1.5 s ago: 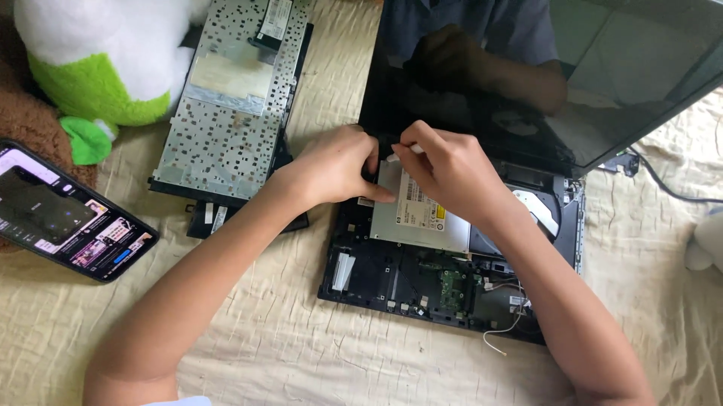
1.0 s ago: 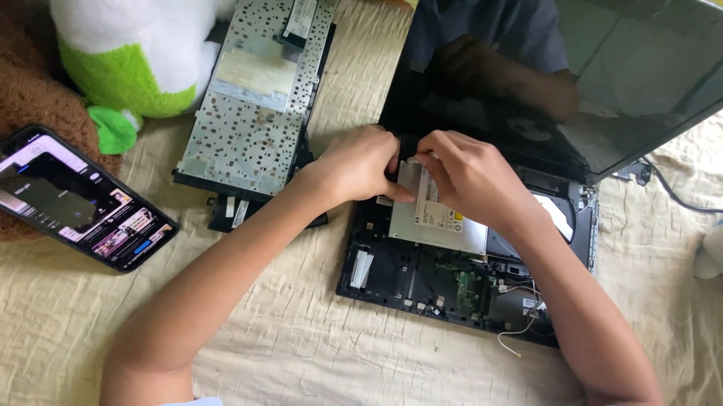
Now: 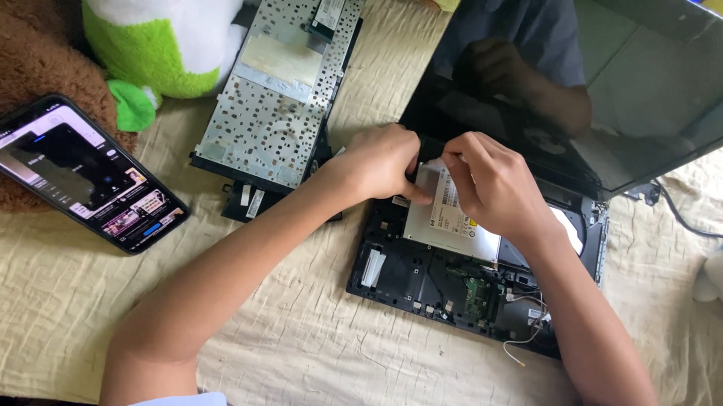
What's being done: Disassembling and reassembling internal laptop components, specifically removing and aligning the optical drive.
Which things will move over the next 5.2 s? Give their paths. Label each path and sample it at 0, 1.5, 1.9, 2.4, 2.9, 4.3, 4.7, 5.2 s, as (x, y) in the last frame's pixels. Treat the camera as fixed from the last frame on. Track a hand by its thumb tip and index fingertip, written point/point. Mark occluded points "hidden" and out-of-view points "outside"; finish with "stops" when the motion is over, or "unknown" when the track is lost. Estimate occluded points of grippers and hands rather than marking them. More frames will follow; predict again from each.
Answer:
right hand: (453, 153)/(447, 161) (449, 146)/(442, 117) (445, 141)/(443, 122) (444, 136)/(438, 126) (420, 148)/(428, 128) (440, 142)/(435, 124) (438, 144)/(440, 128) (438, 153)/(429, 125)

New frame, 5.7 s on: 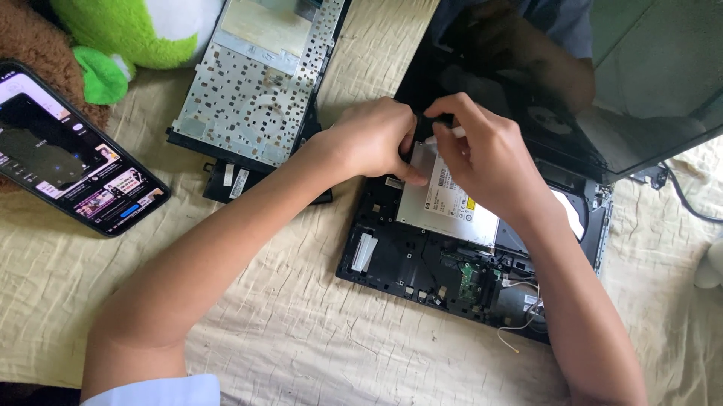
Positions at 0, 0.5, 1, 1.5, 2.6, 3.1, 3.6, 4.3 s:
small white screwdriver: (454, 133) (461, 132) (463, 135) (466, 134) (512, 249) (508, 250) (516, 251) hidden
right hand: (442, 131)/(431, 112) (445, 122)/(435, 115) (443, 132)/(432, 115) (444, 129)/(441, 103) (528, 263)/(514, 250) (520, 262)/(514, 250) (520, 247)/(521, 242) (509, 238)/(510, 200)

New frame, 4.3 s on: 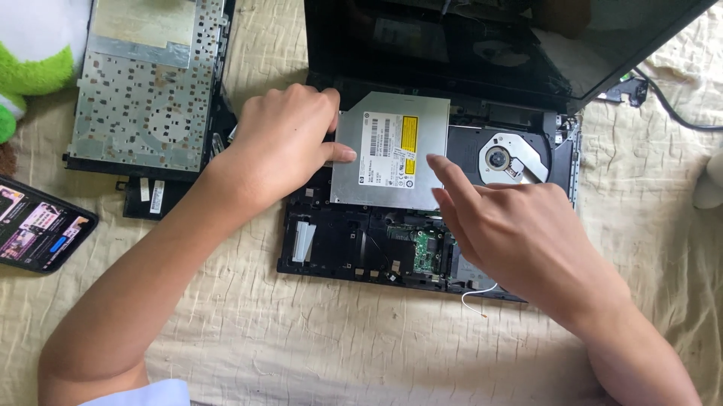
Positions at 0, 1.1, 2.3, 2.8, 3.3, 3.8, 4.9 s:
left hand: (351, 157)/(323, 126) (350, 160)/(323, 131) (351, 160)/(323, 134) (353, 159)/(324, 135) (351, 160)/(324, 136) (351, 160)/(323, 136) (354, 166)/(315, 143)
right hand: (445, 194)/(443, 149) (454, 207)/(461, 198) (469, 202)/(454, 180) (464, 220)/(465, 209) (449, 212)/(457, 221) (463, 234)/(456, 224) (447, 220)/(438, 227)

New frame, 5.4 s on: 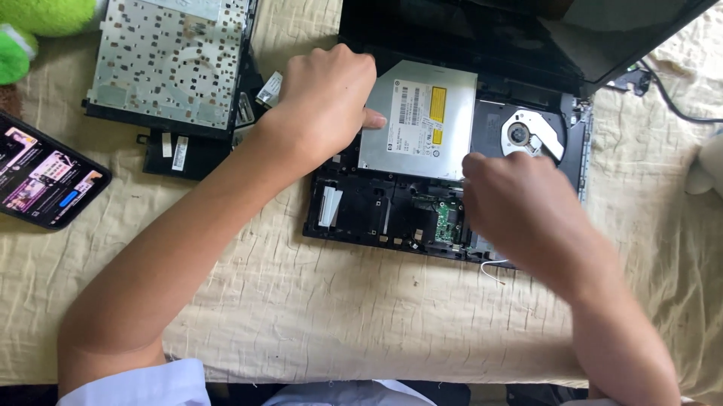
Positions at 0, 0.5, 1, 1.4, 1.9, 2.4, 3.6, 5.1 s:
small white screwdriver: (492, 186) (510, 192) (494, 190) (469, 180) (483, 179) (480, 179) (483, 183) hidden
right hand: (477, 181)/(484, 197) (514, 200)/(509, 199) (506, 192)/(513, 199) (483, 179)/(517, 195) (494, 184)/(493, 165) (486, 178)/(501, 179) (489, 190)/(494, 181) (496, 199)/(488, 180)

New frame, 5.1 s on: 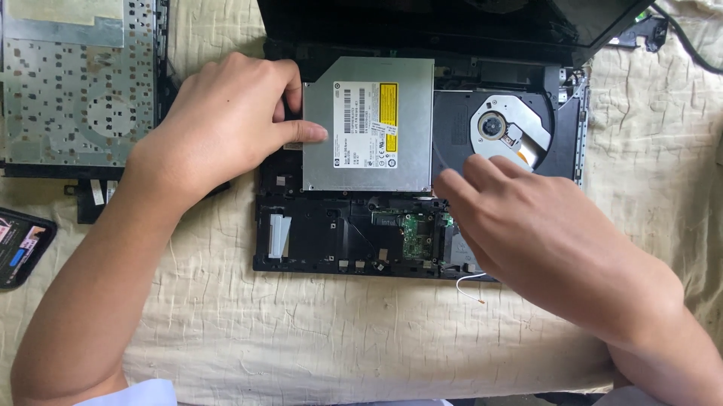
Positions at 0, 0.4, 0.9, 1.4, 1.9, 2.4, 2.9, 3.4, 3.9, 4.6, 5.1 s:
right hand: (472, 212)/(463, 188) (478, 205)/(466, 189) (493, 210)/(470, 185) (472, 200)/(466, 181) (491, 231)/(453, 185) (469, 213)/(471, 200) (463, 205)/(477, 190) (452, 191)/(486, 191) (457, 197)/(474, 191) (478, 210)/(471, 199) (469, 199)/(477, 191)

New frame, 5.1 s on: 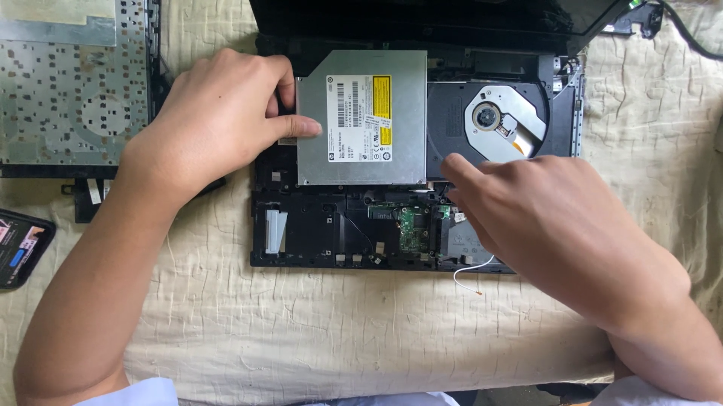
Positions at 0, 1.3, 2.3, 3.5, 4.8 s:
small white screwdriver: hidden (451, 190) (457, 194) hidden (671, 50)
left hand: (311, 133)/(280, 109) (310, 135)/(277, 111) (310, 134)/(278, 113) (308, 133)/(275, 110) (340, 135)/(279, 125)
right hand: (464, 193)/(472, 185) (453, 192)/(470, 174) (455, 194)/(474, 167) (459, 188)/(461, 186) (593, 71)/(620, 54)

